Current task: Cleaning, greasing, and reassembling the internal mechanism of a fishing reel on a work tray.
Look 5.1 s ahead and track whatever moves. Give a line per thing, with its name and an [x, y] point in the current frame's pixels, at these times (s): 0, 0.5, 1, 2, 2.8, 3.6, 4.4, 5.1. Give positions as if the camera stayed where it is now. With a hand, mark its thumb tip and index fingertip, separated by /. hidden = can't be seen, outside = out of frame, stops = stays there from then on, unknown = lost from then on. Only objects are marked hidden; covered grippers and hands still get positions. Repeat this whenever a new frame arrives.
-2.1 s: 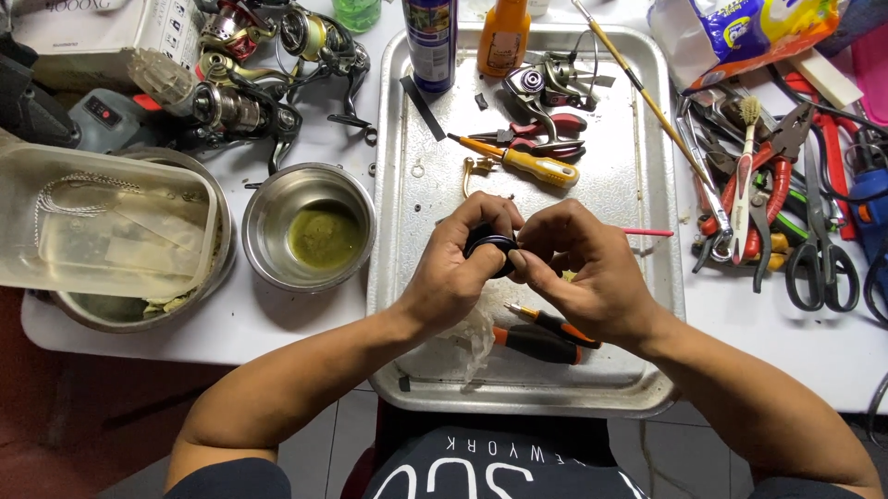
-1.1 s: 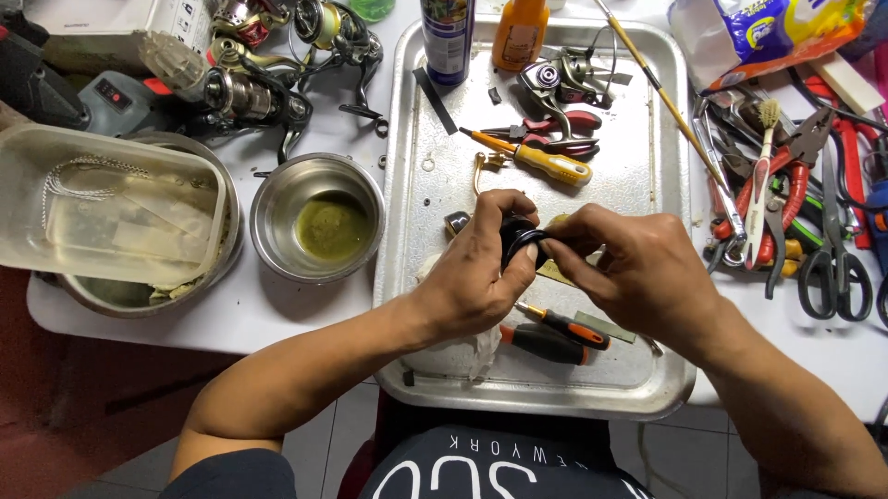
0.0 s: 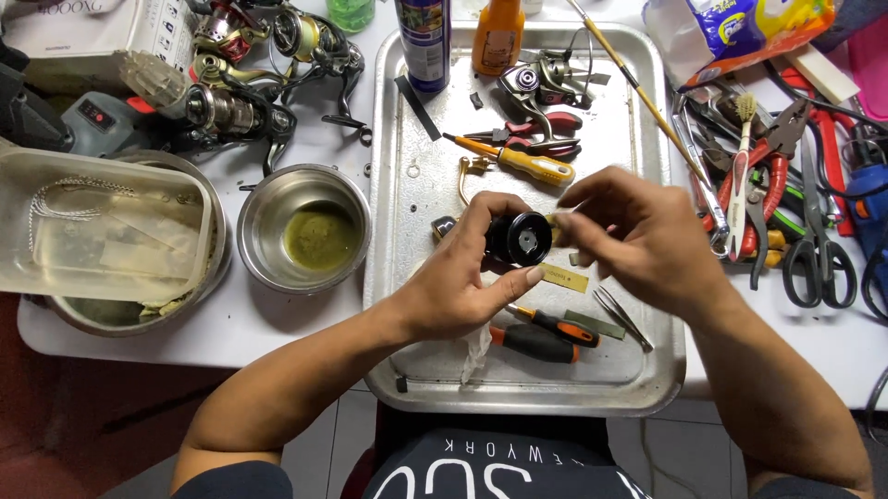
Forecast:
black reel spool: [520, 238] [465, 172] [475, 177] [482, 185] [510, 216] [527, 238] [530, 252] [535, 267]
pink-handled small brush: hidden [606, 228] [621, 216] [590, 207] [658, 206] [634, 244] [633, 231] [654, 239]
left hand: [529, 273]/[523, 212] [484, 208]/[463, 148] [488, 209]/[473, 156] [490, 216]/[481, 165] [520, 252]/[508, 198] [534, 274]/[532, 220] [533, 285]/[552, 232] [532, 293]/[563, 250]
right hand: [565, 225]/[560, 203] [591, 241]/[601, 211] [608, 231]/[615, 189] [565, 221]/[558, 213] [647, 211]/[635, 199] [602, 248]/[588, 239] [616, 243]/[584, 238] [641, 253]/[610, 256]

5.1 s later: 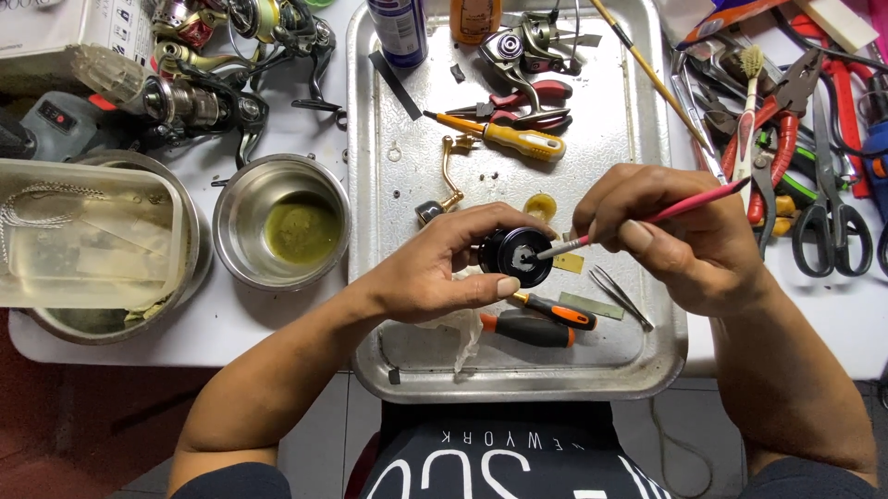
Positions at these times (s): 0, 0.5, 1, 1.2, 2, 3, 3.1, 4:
pink-handled small brush: [638, 223] [624, 216] [620, 259] [614, 287] [626, 273] [643, 271] [627, 280] [634, 220]
left hand: [514, 284]/[548, 234] [522, 296]/[553, 238] [534, 291]/[546, 239] [525, 283]/[541, 238] [520, 287]/[551, 248] [514, 287]/[550, 240] [513, 286]/[551, 241] [522, 292]/[543, 233]
right hand: [629, 235]/[597, 239] [609, 223]/[581, 227] [577, 260]/[582, 257] [572, 286]/[577, 265] [577, 281]/[580, 254] [607, 270]/[597, 258] [591, 281]/[579, 261] [605, 227]/[599, 225]

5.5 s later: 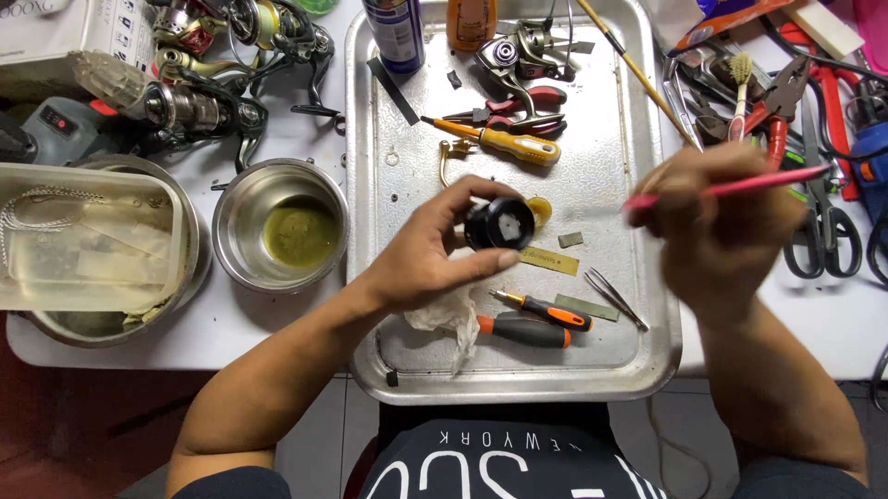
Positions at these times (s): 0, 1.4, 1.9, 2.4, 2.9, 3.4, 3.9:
black reel spool: [501, 225] [459, 213] [458, 223] [459, 213] [440, 185] [478, 211] [503, 240]
pink-handled small brush: [715, 190] [562, 234] [553, 235] [562, 252] [589, 227] [590, 244] hidden
left hand: [512, 260]/[514, 206] [474, 255]/[469, 178] [479, 262]/[472, 191] [482, 251]/[470, 181] [460, 222]/[441, 149] [493, 246]/[489, 182] [533, 273]/[527, 220]
right hand: [674, 191]/[663, 196] [565, 233]/[562, 213] [546, 231]/[538, 218] [559, 249]/[561, 241] [578, 234]/[589, 226] [573, 248]/[586, 231] [537, 292]/[512, 221]

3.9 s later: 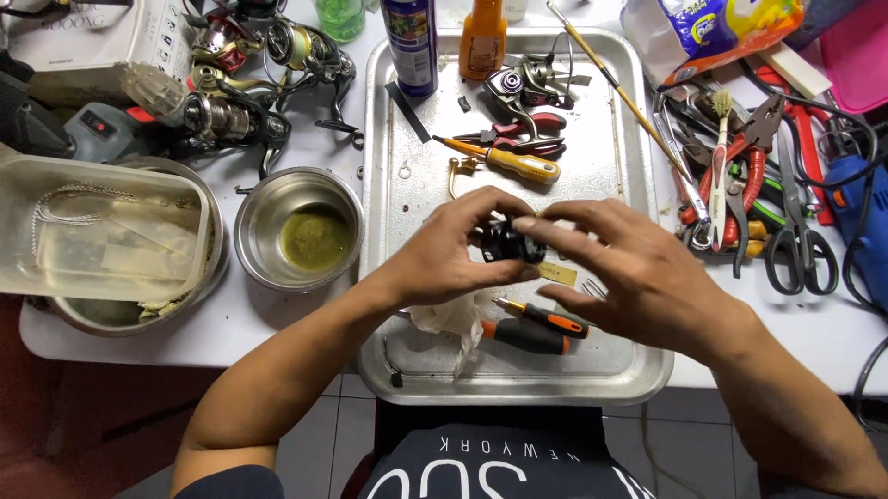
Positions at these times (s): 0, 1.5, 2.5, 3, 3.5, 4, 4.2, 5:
black reel spool: [511, 243] [669, 115] [620, 171] [579, 188] [557, 188] [549, 202] [549, 199] [533, 215]
spinning reel body: [526, 87] [563, 86] [487, 194] [488, 202] [485, 200] [499, 203] [497, 201] [493, 214]
left hand: [538, 273]/[533, 225] [545, 103]/[570, 17] [490, 248]/[492, 160] [510, 230]/[497, 173] [500, 226]/[495, 174] [511, 237]/[501, 174] [509, 236]/[495, 171] [509, 244]/[508, 180]
right hand: [540, 294]/[520, 224] [659, 150]/[698, 90] [664, 201]/[644, 115] [607, 207]/[580, 144] [581, 222]/[570, 151] [567, 197]/[580, 213] [570, 251]/[564, 162] [517, 257]/[587, 221]

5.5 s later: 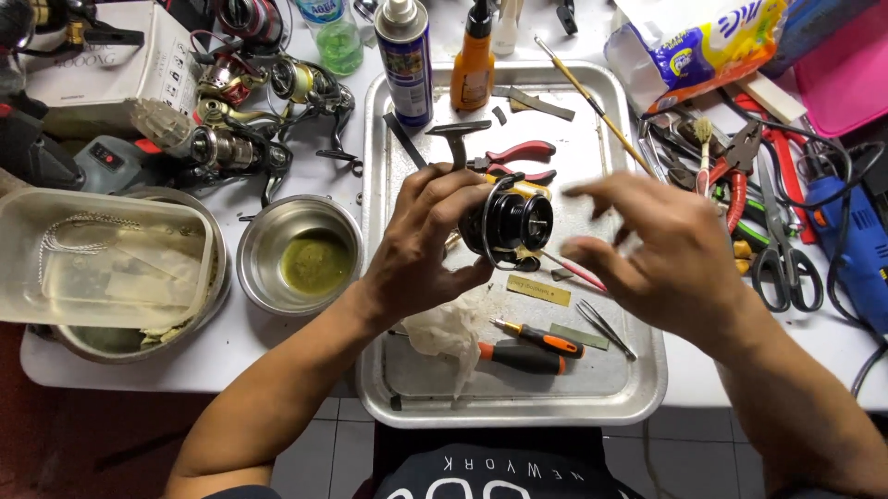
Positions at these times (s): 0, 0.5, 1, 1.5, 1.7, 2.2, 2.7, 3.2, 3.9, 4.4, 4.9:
black reel spool: [524, 222] [497, 189] [520, 194] [679, 171] [724, 176] [722, 182] [725, 190] [728, 198] [706, 210] [726, 208] [782, 163]
spinning reel body: [480, 222] [458, 190] [478, 203] [620, 176] [671, 169] [689, 181] [679, 178] [673, 198] [654, 210] [670, 205] [726, 160]
clear plastic tub: [103, 261] [103, 261] [103, 261] [103, 261] [88, 258] [56, 225] outside [111, 265] stops
small steel bowl of oil: [300, 256] [300, 256] [300, 256] [300, 256] [300, 256] [300, 256] [300, 256] [300, 256] [295, 229] [271, 212] [309, 274]
left hand: [498, 247]/[486, 193] [480, 228]/[447, 162] [504, 246]/[456, 177] [151, 234]/[100, 206] [27, 272]/outside outside outside [190, 291]/[114, 220] [314, 314]/[328, 165] [291, 311]/[313, 128] [328, 347]/[355, 220]
right hand: [568, 254]/[566, 197] [554, 293]/[571, 154] [485, 301]/[466, 241] [587, 196]/[584, 137] [656, 186]/[659, 138] [689, 192]/[689, 149] [681, 193]/[675, 153] [661, 212]/[660, 168] [639, 227]/[639, 181] [660, 222]/[658, 170] [714, 175]/[720, 131]

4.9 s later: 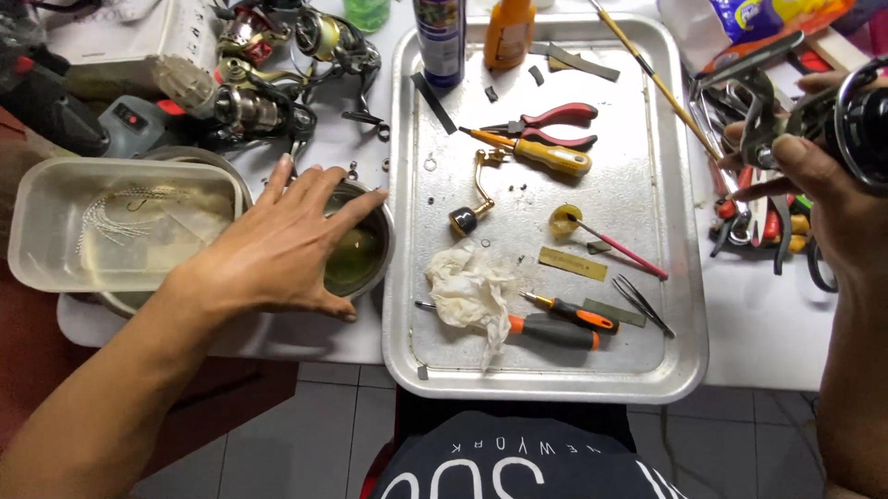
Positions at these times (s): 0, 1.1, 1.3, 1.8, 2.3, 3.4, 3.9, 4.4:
black reel spool: [867, 128] outside outside [697, 57] [621, 136] [522, 119] [534, 133] [546, 164]
spinning reel body: [798, 125] [882, 32] [801, 20] [682, 107] [610, 161] [498, 151] [505, 157] [510, 171]
crumpled white tissue: [469, 291] [422, 264] [509, 292] [526, 307] [518, 240] [513, 262] stops
colorful plastic tissue pack: [756, 25] [756, 25] [756, 25] [756, 25] [756, 25] outside hidden hidden
left hand: [356, 316]/[384, 188] [419, 287]/[387, 227] [502, 290]/[510, 282] [550, 286]/[567, 261] [539, 217]/[542, 188] [454, 145]/[470, 156] [464, 155]/[477, 164] [477, 182]/[479, 188]
right hand: [782, 142]/[794, 92] outside/[841, 3] [820, 13]/[847, 4] [670, 114]/[687, 67] [612, 175]/[629, 130] outside unknown

